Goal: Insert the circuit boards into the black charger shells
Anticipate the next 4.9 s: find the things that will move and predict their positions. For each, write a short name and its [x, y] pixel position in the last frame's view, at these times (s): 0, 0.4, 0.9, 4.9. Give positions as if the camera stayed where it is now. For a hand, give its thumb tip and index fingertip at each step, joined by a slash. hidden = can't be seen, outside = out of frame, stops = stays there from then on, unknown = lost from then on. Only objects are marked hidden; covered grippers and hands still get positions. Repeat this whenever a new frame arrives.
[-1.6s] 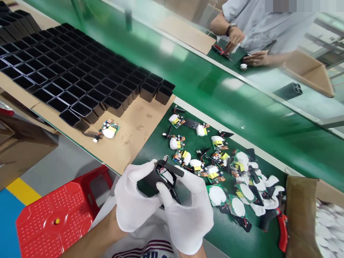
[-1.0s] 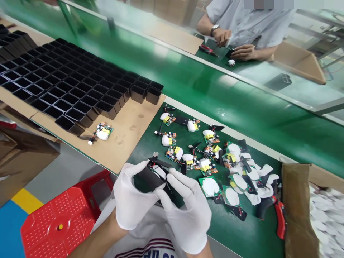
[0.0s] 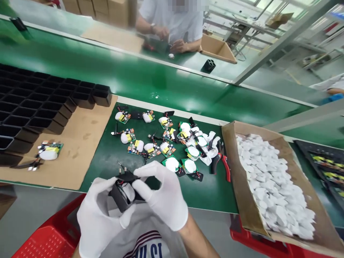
black charger shell with circuit board and plug cap: [124, 192] [90, 183] [69, 192] hidden
black tweezers: hidden [134, 176] [150, 187] [149, 194]
right hand: [138, 177]/[138, 176] [139, 174]/[138, 177] [147, 184]/[144, 181] [145, 186]/[138, 187]

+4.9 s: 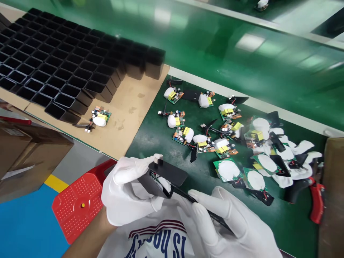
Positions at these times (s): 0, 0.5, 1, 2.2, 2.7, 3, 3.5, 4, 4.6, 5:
black charger shell with circuit board and plug cap: hidden hidden hidden hidden [44, 111] [98, 95] [86, 56] hidden hidden hidden
black tweezers: [196, 203] [176, 166] stops
green circuit board with white pad and plug cap: [100, 118] [100, 118] [100, 118] [100, 118] [100, 118] [100, 118] [105, 114] [122, 133] [201, 177] [210, 181]
black charger shell: [61, 114] [61, 114] [61, 114] [61, 114] [61, 114] [61, 114] [61, 114] [61, 114] [125, 127] [122, 130]
right hand: [202, 198]/[194, 197] [180, 172]/[180, 166] [165, 179]/[167, 178] unknown

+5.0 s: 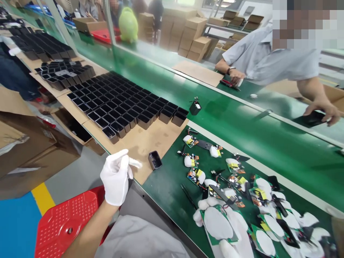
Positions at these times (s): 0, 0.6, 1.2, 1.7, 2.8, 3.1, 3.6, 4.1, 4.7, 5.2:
green circuit board with white pad and plug cap: [218, 223] [181, 210] [177, 200] [185, 201] [175, 212] [174, 211] [183, 193] [198, 194] [194, 210] [197, 240]
black charger shell: [155, 160] [155, 160] [155, 160] [155, 160] [155, 160] [155, 160] [155, 160] [155, 177] [176, 213] [173, 212]
left hand: [129, 156]/[126, 152] [140, 168]/[142, 162] [148, 178]/[152, 169] [149, 188]/[155, 188] [154, 198]/[153, 199] [163, 215]/[159, 219] [146, 168]/[139, 158] [157, 186]/[158, 166] [184, 229]/[194, 211] unknown
right hand: [224, 237]/[209, 207] [173, 208]/[177, 202] [160, 185]/[171, 188] [162, 188]/[172, 187] [156, 207]/[165, 206] [160, 202]/[165, 204] [170, 188]/[180, 178] [183, 193]/[185, 179] [177, 218]/[181, 179] [264, 254]/[214, 195]

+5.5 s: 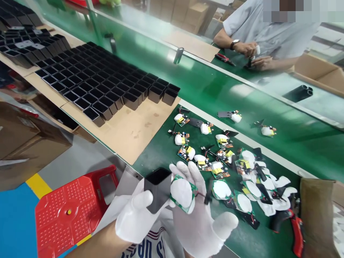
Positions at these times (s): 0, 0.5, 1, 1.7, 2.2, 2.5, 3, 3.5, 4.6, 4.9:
green circuit board with white pad and plug cap: [183, 193] [199, 189] [191, 208] hidden hidden hidden [165, 191] [146, 165] [173, 202] [177, 204]
black charger shell: [160, 183] [158, 183] [162, 194] [159, 193] [159, 192] [158, 191] [156, 188] [141, 167] [155, 189] [160, 193]
right hand: [239, 215]/[192, 164] [191, 196]/[202, 171] [180, 238]/[189, 187] unknown

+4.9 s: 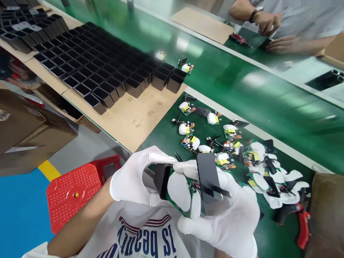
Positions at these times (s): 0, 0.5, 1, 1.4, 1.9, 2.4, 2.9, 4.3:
green circuit board with white pad and plug cap: [180, 191] [173, 185] [166, 181] [165, 180] [166, 179] [166, 177] [162, 177] [176, 186]
black charger shell: [162, 181] [160, 179] [157, 176] [157, 176] [157, 177] [159, 177] [155, 174] [160, 179]
left hand: [168, 204]/[174, 163] [168, 200]/[173, 162] [168, 205]/[166, 165] [167, 203]/[167, 166] [166, 201]/[168, 166] [167, 193]/[170, 164] [165, 196]/[167, 159] [157, 191]/[168, 173]
right hand: [165, 223]/[183, 165] [160, 219]/[173, 173] [155, 205]/[166, 165] [155, 204]/[166, 166] [154, 201]/[164, 161] [153, 176]/[159, 160] [145, 186]/[158, 166] [165, 206]/[174, 167]

